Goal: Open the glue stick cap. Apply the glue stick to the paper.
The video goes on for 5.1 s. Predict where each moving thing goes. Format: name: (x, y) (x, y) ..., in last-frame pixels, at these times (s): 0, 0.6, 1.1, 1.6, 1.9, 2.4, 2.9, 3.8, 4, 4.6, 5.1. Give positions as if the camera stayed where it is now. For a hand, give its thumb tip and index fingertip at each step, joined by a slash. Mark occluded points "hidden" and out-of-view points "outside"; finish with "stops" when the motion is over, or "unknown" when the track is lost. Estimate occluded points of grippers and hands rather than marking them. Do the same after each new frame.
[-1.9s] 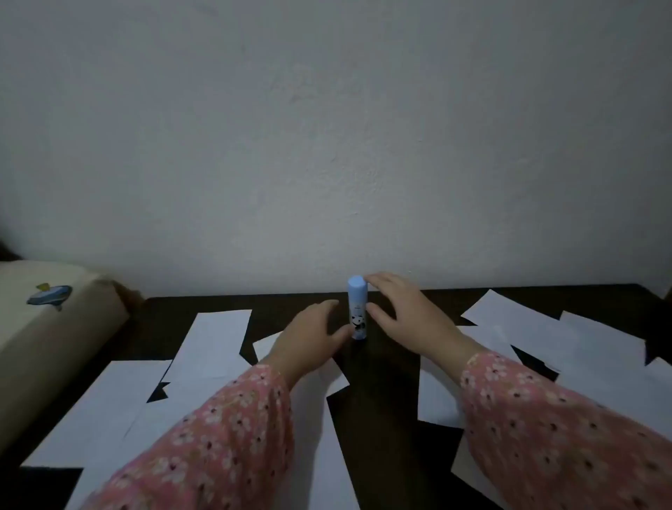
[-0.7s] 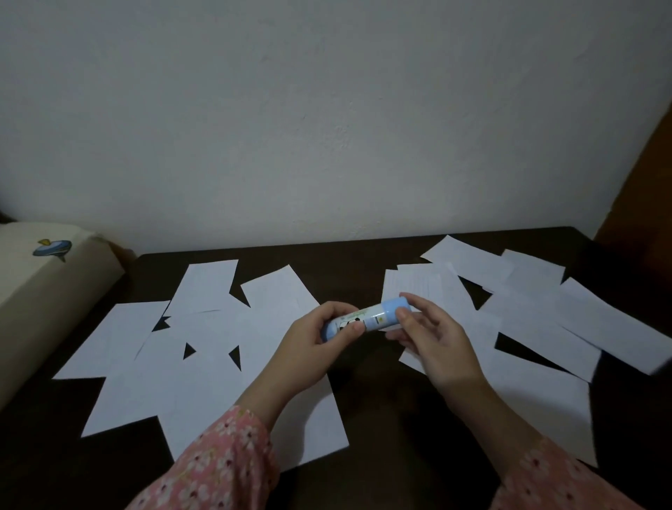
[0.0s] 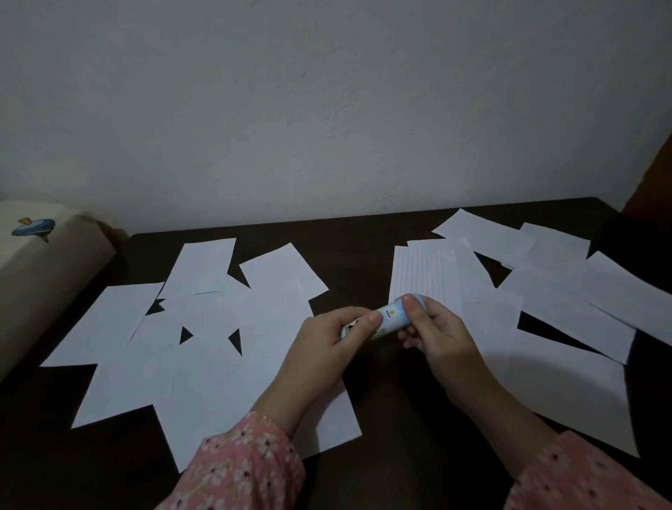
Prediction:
glue stick with panda label: (377, 323) (378, 323) (381, 324) (383, 327) (381, 324) (377, 323) (368, 322) (359, 316) (351, 313) (313, 273) (326, 277)
blue glue stick cap: (413, 307) (414, 309) (420, 312) (423, 316) (417, 316) (414, 314) (406, 315) (403, 305) (406, 296) (358, 267) (358, 269)
left hand: (376, 311)/(387, 315) (382, 313)/(388, 316) (387, 313)/(393, 315) (381, 306)/(392, 331) (380, 310)/(391, 312) (378, 313)/(385, 311) (371, 314)/(378, 311) (352, 301)/(361, 310) (341, 296)/(348, 314) (296, 266)/(314, 283) (309, 271)/(324, 279)
right hand: (408, 299)/(389, 303) (402, 289)/(392, 309) (401, 294)/(397, 310) (406, 301)/(403, 311) (408, 296)/(401, 318) (401, 300)/(394, 315) (402, 300)/(386, 314) (394, 316)/(385, 294) (400, 302)/(393, 277) (356, 273)/(353, 248) (366, 263)/(365, 251)

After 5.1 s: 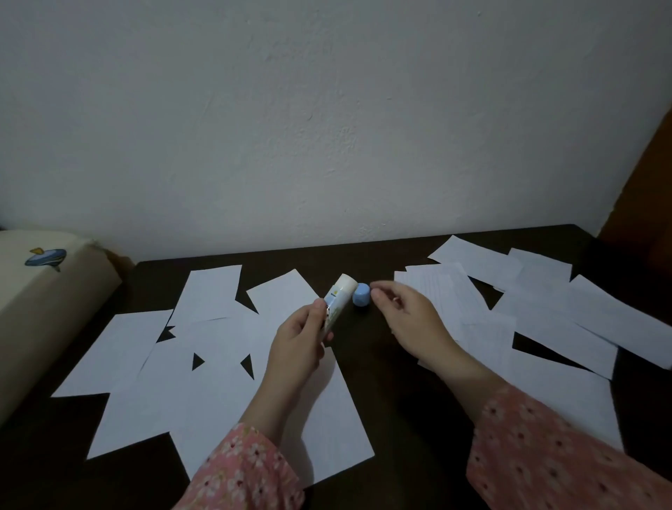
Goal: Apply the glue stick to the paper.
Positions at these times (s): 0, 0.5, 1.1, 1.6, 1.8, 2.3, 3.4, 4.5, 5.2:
glue stick with panda label: (335, 303) (409, 349) (411, 346) (411, 346) (411, 341) (412, 344) (415, 340) stops
left hand: (320, 298)/(333, 305) (408, 359)/(415, 348) (423, 388)/(410, 390) (399, 376)/(412, 385) (406, 379)/(408, 375) (392, 363)/(405, 384) (393, 361)/(405, 373) (407, 383)/(401, 372) (404, 376)/(411, 380)
right hand: (372, 289)/(370, 278) (422, 333)/(404, 326) (418, 331)/(403, 324) (422, 331)/(406, 316) (420, 330)/(408, 315) (425, 330)/(407, 313) (427, 329)/(409, 310) stops

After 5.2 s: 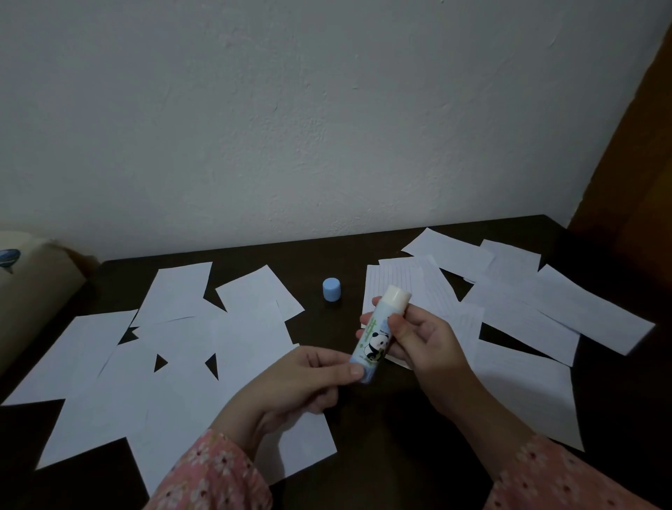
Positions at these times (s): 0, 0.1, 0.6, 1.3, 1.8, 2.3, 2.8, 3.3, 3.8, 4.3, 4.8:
glue stick with panda label: (379, 333) (381, 332) (385, 328) (384, 327) (382, 329) (380, 325) (331, 333) (232, 331) (230, 326) (244, 322) (304, 321)
plain white paper sheet: (291, 421) (291, 421) (291, 421) (291, 421) (291, 421) (291, 421) (291, 421) (280, 413) (333, 392) (329, 382) (335, 380)
left hand: (364, 371)/(373, 375) (360, 362)/(370, 377) (365, 363)/(375, 370) (363, 363)/(373, 376) (359, 362)/(375, 376) (365, 374)/(367, 363) (329, 354)/(337, 367) (232, 354)/(230, 342) (212, 361)/(220, 344) (237, 348)/(231, 337) (305, 336)/(295, 331)
right hand: (385, 319)/(372, 301) (388, 316)/(374, 300) (397, 314)/(378, 297) (394, 314)/(378, 296) (392, 315)/(376, 298) (392, 315)/(377, 299) (352, 321)/(337, 313) (276, 407)/(273, 364) (339, 378)/(316, 349) (322, 391)/(315, 355) (364, 383)/(358, 353)

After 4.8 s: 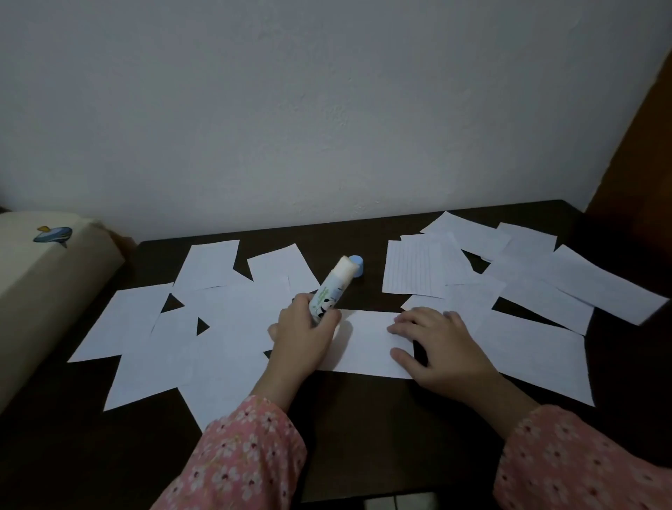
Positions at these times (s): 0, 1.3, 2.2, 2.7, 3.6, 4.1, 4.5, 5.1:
glue stick with panda label: (332, 290) (386, 330) (349, 338) (313, 339) (361, 287) (380, 292) (376, 293) (324, 296)
left hand: (334, 304)/(323, 300) (397, 329)/(396, 307) (359, 342)/(359, 317) (323, 340)/(323, 317) (371, 298)/(361, 263) (386, 305)/(380, 271) (381, 306)/(377, 267) (330, 306)/(323, 268)
right hand: (388, 345)/(382, 321) (400, 361)/(379, 337) (400, 366)/(375, 333) (398, 363)/(375, 330) (389, 359)/(378, 321) (389, 358)/(386, 330) stops

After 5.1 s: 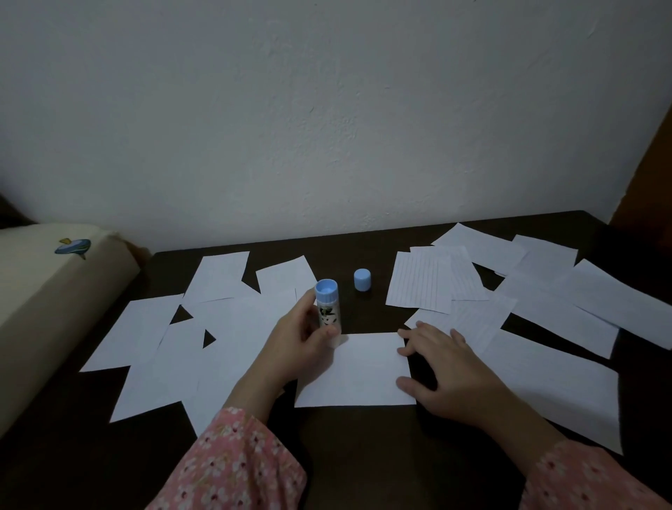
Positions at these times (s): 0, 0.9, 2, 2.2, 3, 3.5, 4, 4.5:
glue stick with panda label: (329, 311) (267, 309) (375, 335) (384, 339) (344, 345) (323, 343) (315, 297) (364, 287)
plain white paper sheet: (356, 369) (352, 369) (357, 343) (357, 343) (357, 343) (357, 343) (359, 352) (361, 364)
left hand: (335, 322)/(328, 283) (271, 303)/(268, 302) (388, 348)/(379, 315) (395, 350)/(388, 314) (353, 360)/(346, 314) (333, 354)/(328, 318) (327, 295)/(304, 273) (374, 296)/(361, 264)
right hand: (393, 374)/(391, 345) (384, 383)/(385, 339) (399, 365)/(387, 341) (398, 365)/(390, 343) (398, 366)/(388, 339) (397, 365)/(388, 338) (388, 375)/(390, 357) (383, 365)/(376, 322)

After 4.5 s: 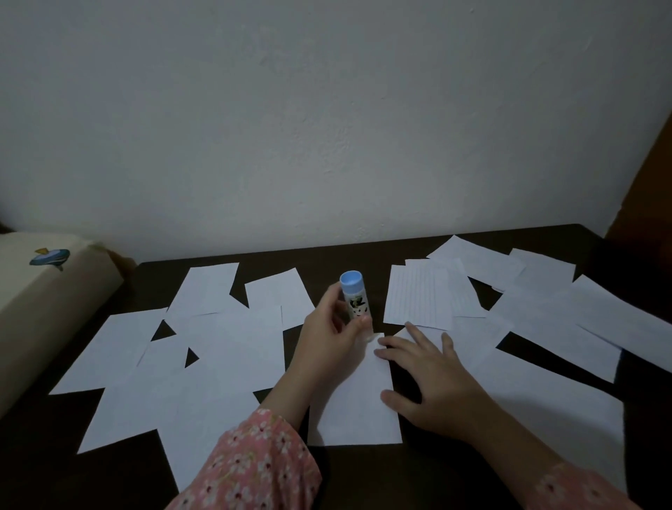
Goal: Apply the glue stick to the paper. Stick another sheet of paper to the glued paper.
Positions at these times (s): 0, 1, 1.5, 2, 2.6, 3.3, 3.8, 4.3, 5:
glue stick with panda label: (357, 304) (342, 310) (277, 303) (277, 298) (303, 306) stops
plain white paper sheet: (354, 387) (354, 387) (354, 387) (360, 389) (372, 384) (378, 407) (373, 389) (376, 464) (376, 464)
lined white paper sheet: (418, 297) (418, 297) (418, 297) (418, 297) (418, 297) (418, 297) (423, 292) (415, 284) (372, 350)
left hand: (368, 314)/(355, 280) (347, 320)/(340, 284) (283, 302)/(275, 288) (277, 302)/(278, 304) (309, 318)/(293, 296) (355, 375)/(362, 344) (357, 377)/(355, 347) (357, 385)/(350, 358) (328, 344)/(333, 336)
right hand: (377, 389)/(370, 341) (379, 388)/(373, 343) (379, 388)/(372, 342) (387, 382)/(375, 338) (393, 382)/(372, 353) (412, 329)/(403, 318) (411, 305)/(428, 293) (424, 294)/(428, 276) (416, 346)/(425, 291)

